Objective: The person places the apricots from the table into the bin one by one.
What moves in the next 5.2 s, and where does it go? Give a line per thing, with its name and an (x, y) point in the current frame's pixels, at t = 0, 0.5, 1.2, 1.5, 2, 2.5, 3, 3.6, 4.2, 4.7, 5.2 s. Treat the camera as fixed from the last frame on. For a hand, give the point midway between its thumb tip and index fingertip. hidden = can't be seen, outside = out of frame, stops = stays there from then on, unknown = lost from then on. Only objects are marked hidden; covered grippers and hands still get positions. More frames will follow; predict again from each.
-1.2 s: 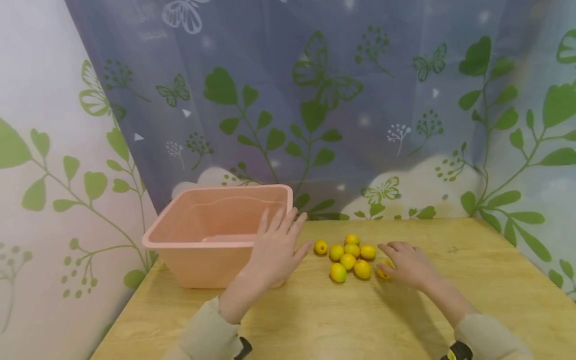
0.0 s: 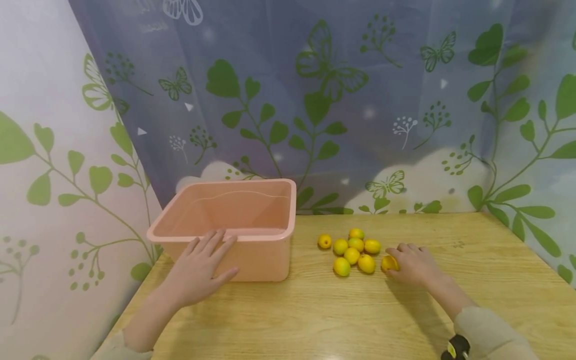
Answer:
orange-yellow apricot: (389, 264) (390, 265) (390, 264) (390, 259) (385, 249) (373, 237) (352, 226) (329, 212) (291, 205) hidden hidden
right hand: (382, 259) (383, 262) (384, 261) (384, 257) (380, 249) (368, 238) (348, 226) (327, 213) (292, 206) (278, 207) (316, 216)

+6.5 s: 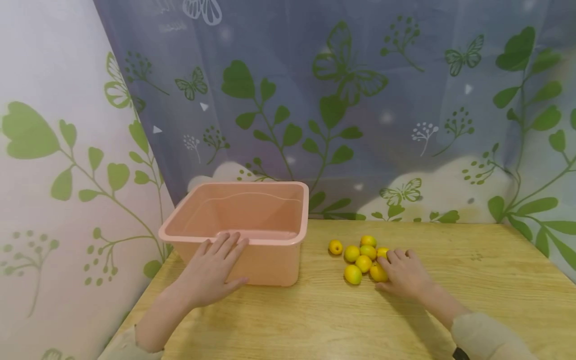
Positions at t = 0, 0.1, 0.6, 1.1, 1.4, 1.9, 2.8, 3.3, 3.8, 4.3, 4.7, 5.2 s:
yellow apricot: (378, 273) (377, 273) (378, 273) (375, 266) (370, 260) (358, 247) (325, 228) (296, 212) (269, 222) (236, 234) (236, 234) hidden
right hand: (375, 270) (374, 271) (373, 271) (372, 263) (368, 259) (354, 245) (324, 226) (296, 213) (282, 214) (306, 223) (332, 236) (347, 257)

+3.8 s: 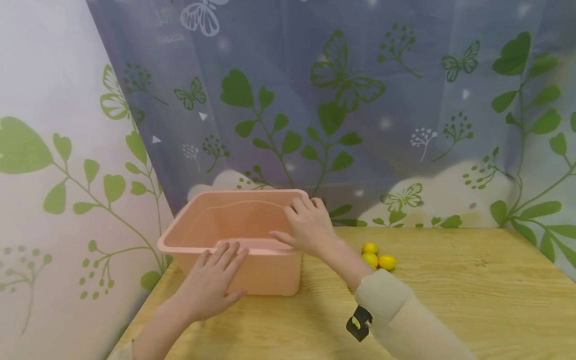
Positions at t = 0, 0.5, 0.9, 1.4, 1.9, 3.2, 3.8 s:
yellow apricot: (262, 232) (231, 243) (231, 243) hidden hidden hidden hidden
right hand: (282, 222) (306, 230) (332, 243) (349, 264) (353, 275) (351, 277) (349, 273)

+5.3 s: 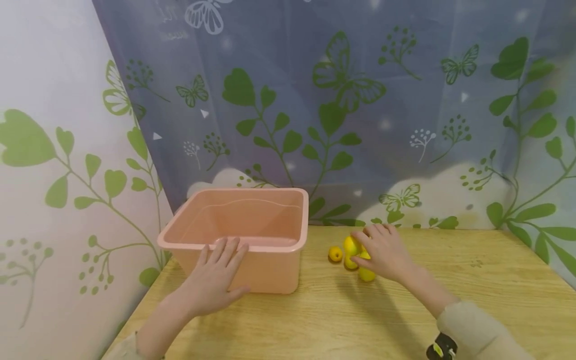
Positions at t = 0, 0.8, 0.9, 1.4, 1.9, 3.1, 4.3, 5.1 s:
greenish-yellow apricot: (353, 245) (328, 225) (323, 224) (296, 220) hidden hidden hidden hidden
right hand: (349, 244) (327, 224) (322, 223) (296, 221) (289, 221) (355, 251) (363, 270) (364, 270)

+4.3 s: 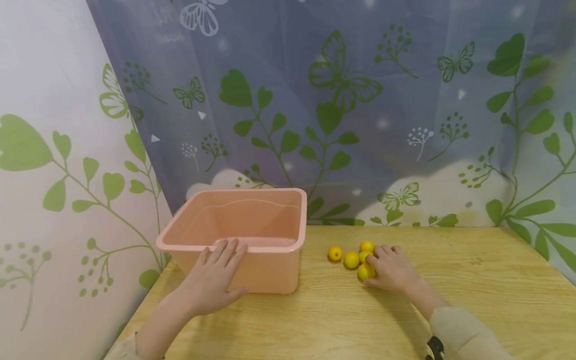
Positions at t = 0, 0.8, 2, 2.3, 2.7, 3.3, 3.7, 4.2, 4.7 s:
yellow apricot: (365, 272) (367, 273) (352, 252) (347, 246) (337, 236) (320, 226) (311, 220) (295, 221) (272, 241)
right hand: (362, 269) (363, 270) (347, 250) (343, 243) (334, 235) (319, 224) (310, 220) (295, 221) (279, 225)

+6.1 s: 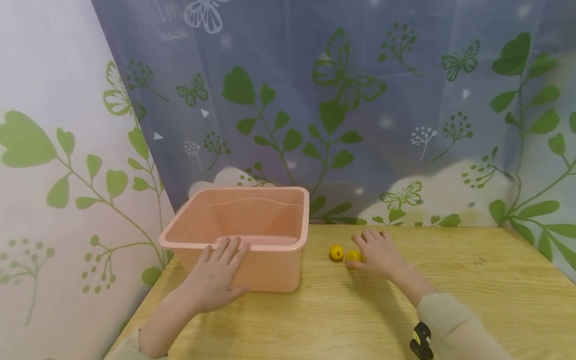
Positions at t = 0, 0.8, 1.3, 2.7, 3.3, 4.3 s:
yellow apricot: (354, 259) (352, 258) (352, 261) (342, 233) (323, 223) hidden
right hand: (347, 247) (348, 254) (349, 258) (339, 232) (321, 223) (287, 221)

